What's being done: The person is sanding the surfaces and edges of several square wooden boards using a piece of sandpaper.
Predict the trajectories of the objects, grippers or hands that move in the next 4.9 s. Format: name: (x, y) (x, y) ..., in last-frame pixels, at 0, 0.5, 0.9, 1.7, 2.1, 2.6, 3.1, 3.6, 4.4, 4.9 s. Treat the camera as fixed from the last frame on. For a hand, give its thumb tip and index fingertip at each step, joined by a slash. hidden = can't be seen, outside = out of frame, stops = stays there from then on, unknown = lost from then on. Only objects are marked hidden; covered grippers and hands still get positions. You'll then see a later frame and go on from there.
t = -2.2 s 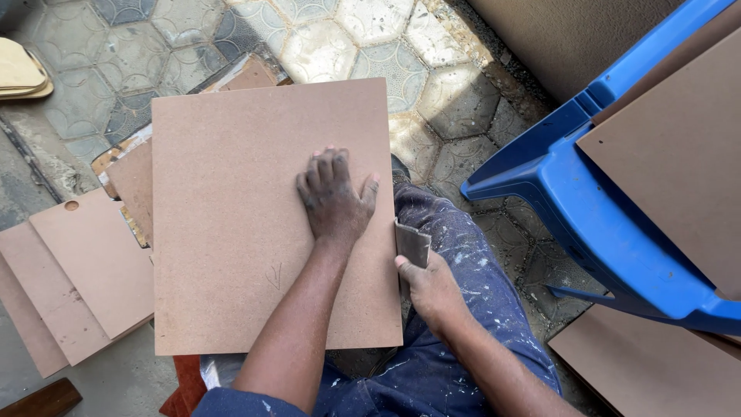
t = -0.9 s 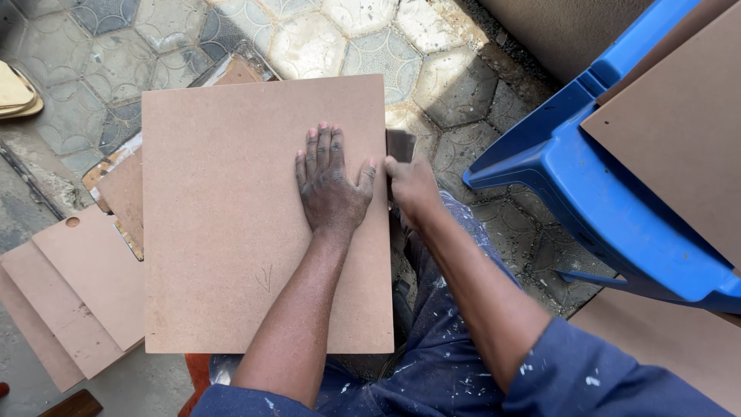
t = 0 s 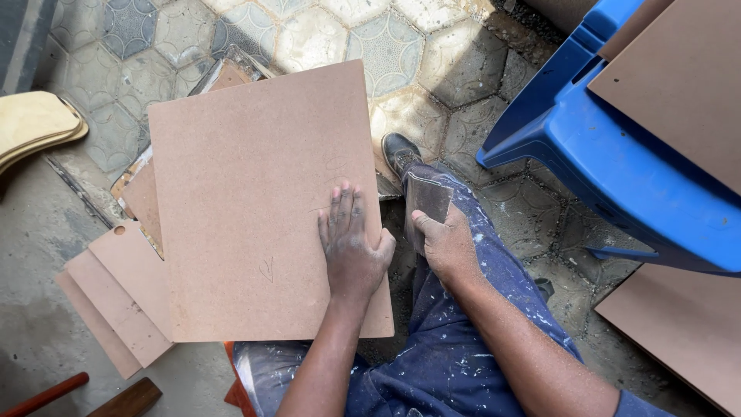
folded dark sandpaper: (427, 208) (396, 227) (397, 228) (397, 191) (392, 227) (397, 272) (384, 181) (388, 185) (389, 154) (392, 221)
left hand: (385, 237)/(358, 189) (371, 135)/(335, 109) (377, 146)/(334, 109) (373, 146)/(333, 110) (372, 144)/(333, 110) (374, 143)/(334, 110) (360, 137)/(334, 110) stops
right hand: (420, 207)/(417, 202) (376, 221)/(379, 206) (387, 224)/(395, 218) (391, 179)/(395, 180) (387, 223)/(385, 232) (391, 260)/(397, 250) (373, 181)/(379, 172) (376, 181)/(380, 191) (380, 134)/(379, 140) (374, 221)/(382, 211)

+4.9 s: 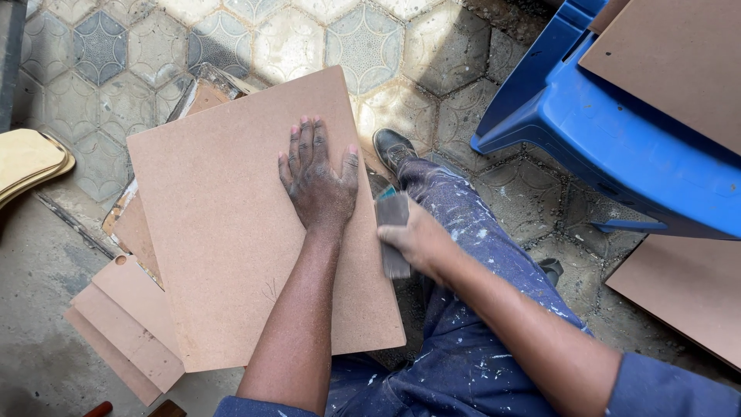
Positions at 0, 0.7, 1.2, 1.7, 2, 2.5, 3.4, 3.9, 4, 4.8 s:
large square brown MDF board: (264, 227) (262, 228) (260, 227) (260, 229) (261, 227) (264, 229) (261, 249) (258, 242) stops
folded dark sandpaper: (394, 229) (386, 203) (386, 214) (396, 262) (382, 192) (380, 195) (390, 190) (366, 133) (372, 139) (383, 210)
left hand: (351, 146)/(319, 121) (351, 147)/(319, 121) (367, 149)/(319, 121) (366, 150)/(320, 124) (365, 149)/(319, 123) (357, 148)/(320, 124) (347, 179)/(330, 156) (349, 119)/(332, 102) (347, 116)/(333, 100) (373, 122)/(335, 99)
right hand: (374, 232)/(382, 220) (370, 201)/(377, 199) (376, 214)/(379, 219) (387, 260)/(394, 272) (370, 193)/(378, 203) (370, 195)/(375, 207) (379, 184)/(387, 164) (360, 139)/(360, 126) (368, 129)/(363, 144) (375, 200)/(383, 201)

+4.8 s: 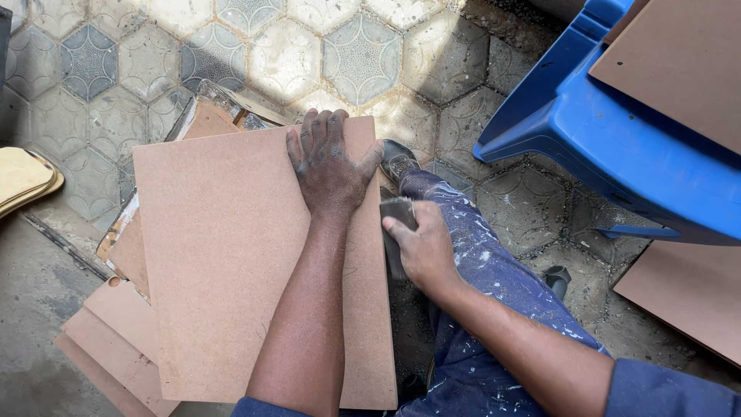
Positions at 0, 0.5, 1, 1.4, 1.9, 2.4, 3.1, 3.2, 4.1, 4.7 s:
folded dark sandpaper: (398, 227) (393, 191) (393, 206) (392, 182) (393, 206) (385, 157) (377, 132) (383, 165) (379, 142) (387, 183)
left hand: (386, 137)/(345, 114) (365, 125)/(340, 117) (363, 125)/(341, 116) (364, 125)/(341, 118) (364, 126)/(342, 117) (363, 126)/(340, 118) (352, 127)/(340, 116) (350, 126)/(343, 114) (354, 124)/(340, 118) (343, 119)/(337, 118)
right hand: (390, 217)/(397, 217) (385, 183)/(389, 183) (382, 202)/(384, 211) (379, 173)/(387, 178) (384, 199)/(385, 210) (371, 149)/(381, 159) (353, 131)/(362, 135) (368, 173)/(371, 161) (366, 147)/(370, 147) (375, 193)/(377, 192)

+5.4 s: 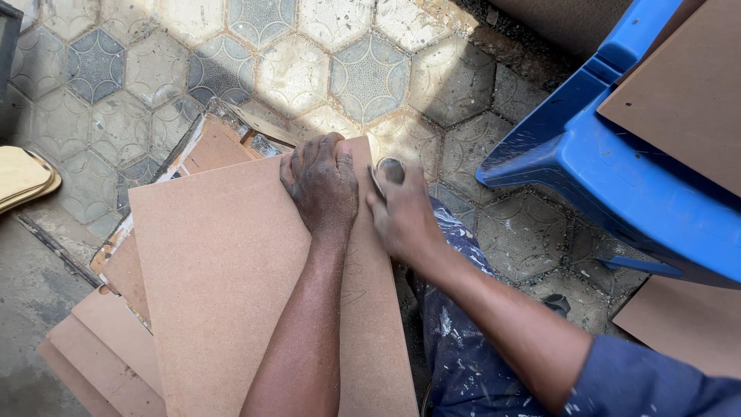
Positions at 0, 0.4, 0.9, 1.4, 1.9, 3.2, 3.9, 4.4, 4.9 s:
folded dark sandpaper: (379, 190) (396, 245) (392, 227) (370, 137) (403, 265) (371, 141) (367, 142) (384, 192) (392, 217)
right hand: (369, 194)/(376, 179) (386, 258)/(382, 240) (381, 240)/(379, 233) (357, 142)/(360, 143) (393, 270)/(390, 270) (361, 146)/(362, 146) (357, 150)/(355, 149) (370, 206)/(375, 203) (377, 233)/(373, 207)

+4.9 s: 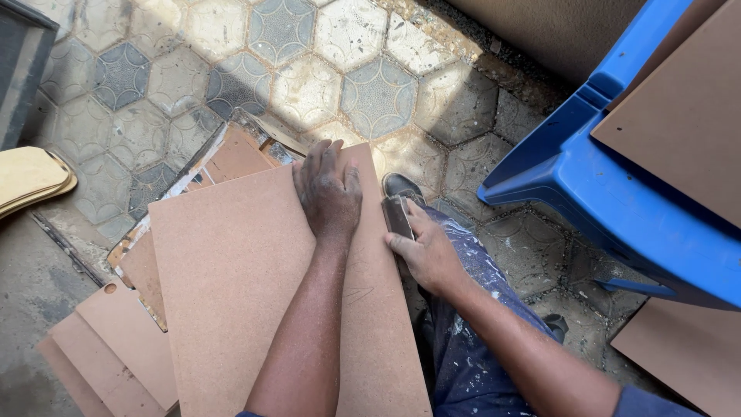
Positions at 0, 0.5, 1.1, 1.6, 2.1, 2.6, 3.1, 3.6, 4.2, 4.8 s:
large square brown MDF board: (286, 300) (287, 301) (272, 295) (265, 286) (264, 286) (256, 289) (253, 284) (258, 297) (266, 278) (260, 275)
folded dark sandpaper: (398, 221) (346, 179) (371, 265) (330, 216) (323, 199) (381, 336) (343, 264) (412, 277) (421, 298) (403, 339)
left hand: (352, 159)/(341, 142) (325, 203)/(325, 186) (312, 184)/(300, 170) (320, 236)/(308, 207) (305, 219)/(311, 198) (322, 205)/(308, 192) (331, 204)/(306, 190) (352, 304)/(363, 288) (367, 315)/(377, 310) (356, 325)/(361, 322)
right hand: (384, 235)/(380, 211) (366, 197)/(341, 148) (380, 286)/(361, 237) (331, 238)/(325, 188) (319, 223)/(318, 171) (382, 365)/(380, 306) (342, 290)/(340, 234) (407, 269)/(394, 264) (411, 321)/(413, 310) (407, 364)/(398, 341)

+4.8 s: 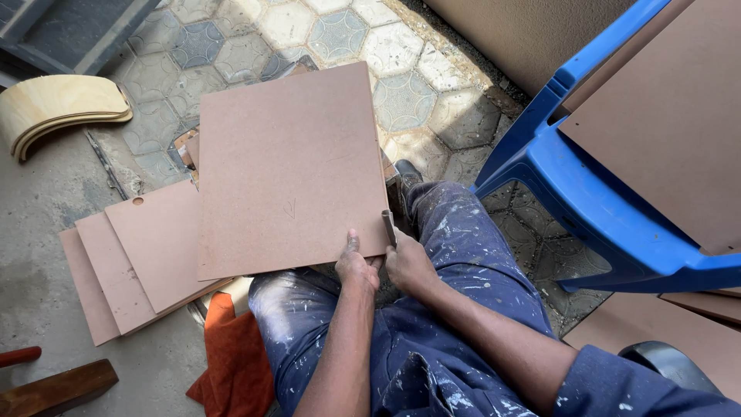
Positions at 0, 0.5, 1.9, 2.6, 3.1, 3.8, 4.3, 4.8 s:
large square brown MDF board: (289, 170) (296, 170) (312, 163) (301, 168) (297, 169) (258, 187) (258, 202) (266, 198)
folded dark sandpaper: (389, 229) (405, 201) (409, 206) (401, 211) (403, 218) (389, 252) (360, 298) (379, 293)
left hand: (353, 227)/(354, 238) (388, 244)/(388, 271) (390, 198)/(377, 210) (382, 246)/(383, 261) (358, 223)/(366, 234) (317, 237)/(317, 235) (308, 256)/(315, 246) (330, 242)/(339, 228)
right hand: (389, 244)/(384, 236) (398, 206)/(399, 204) (403, 200)/(405, 199) (393, 199)/(393, 202) (387, 204)/(395, 203) (375, 272)/(390, 210) (346, 316)/(348, 272) (355, 268)/(376, 250)

